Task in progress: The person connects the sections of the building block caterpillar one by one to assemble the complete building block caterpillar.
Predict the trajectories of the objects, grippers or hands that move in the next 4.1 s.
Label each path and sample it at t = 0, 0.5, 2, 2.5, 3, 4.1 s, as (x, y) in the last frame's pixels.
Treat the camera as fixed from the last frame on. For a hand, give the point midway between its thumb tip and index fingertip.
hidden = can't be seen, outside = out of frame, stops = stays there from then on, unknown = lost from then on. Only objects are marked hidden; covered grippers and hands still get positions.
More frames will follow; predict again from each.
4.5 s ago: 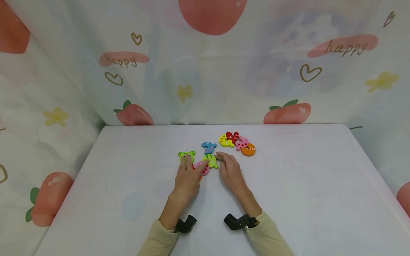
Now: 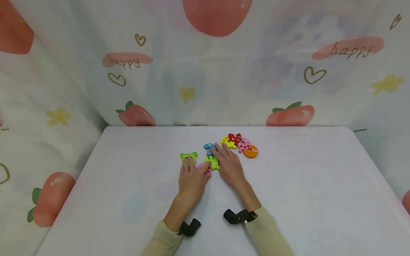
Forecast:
blue caterpillar segment: (210, 149) (223, 154) (224, 167) (221, 169) stops
right hand: (221, 153) (229, 158) (228, 165) (224, 167) stops

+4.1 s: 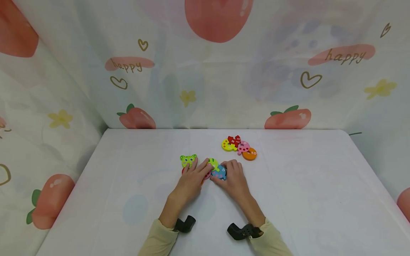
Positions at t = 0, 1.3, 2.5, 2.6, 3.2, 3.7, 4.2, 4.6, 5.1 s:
yellow dotted caterpillar segment: (228, 146) (228, 146) (226, 145) (225, 144) (231, 161) (236, 166) stops
left hand: (216, 173) (222, 174) (225, 171) stops
right hand: (224, 170) (235, 162) (231, 150) (230, 151) (234, 164) (236, 169) (242, 163) stops

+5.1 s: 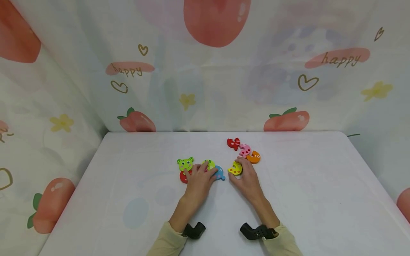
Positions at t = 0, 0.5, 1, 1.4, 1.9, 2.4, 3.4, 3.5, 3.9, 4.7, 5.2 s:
yellow dotted caterpillar segment: (236, 169) (225, 174) stops
right hand: (239, 167) (229, 176) (229, 178) (229, 180) (228, 180) (244, 163) (246, 164) (246, 164) (246, 164) (245, 160) (243, 161)

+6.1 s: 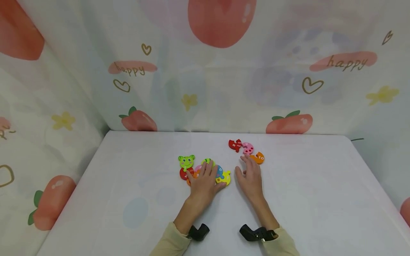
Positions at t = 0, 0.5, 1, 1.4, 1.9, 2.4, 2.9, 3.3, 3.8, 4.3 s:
red caterpillar segment: (235, 145) (235, 145) (235, 145) (235, 145) (235, 145) (234, 144) (236, 162) (235, 166) (236, 166) (230, 171)
right hand: (245, 162) (245, 162) (242, 164) (242, 165) (241, 155) (236, 148) (238, 166) (241, 170) (239, 166) (234, 170)

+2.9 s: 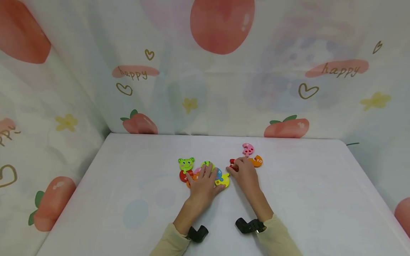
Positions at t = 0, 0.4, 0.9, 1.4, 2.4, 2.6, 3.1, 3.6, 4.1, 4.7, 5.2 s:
red caterpillar segment: (234, 165) (234, 169) (235, 169) (229, 173) stops
right hand: (237, 168) (240, 173) (238, 168) (233, 173) (232, 174) (233, 172) (247, 163) (248, 163) (248, 164) (248, 163) (254, 154)

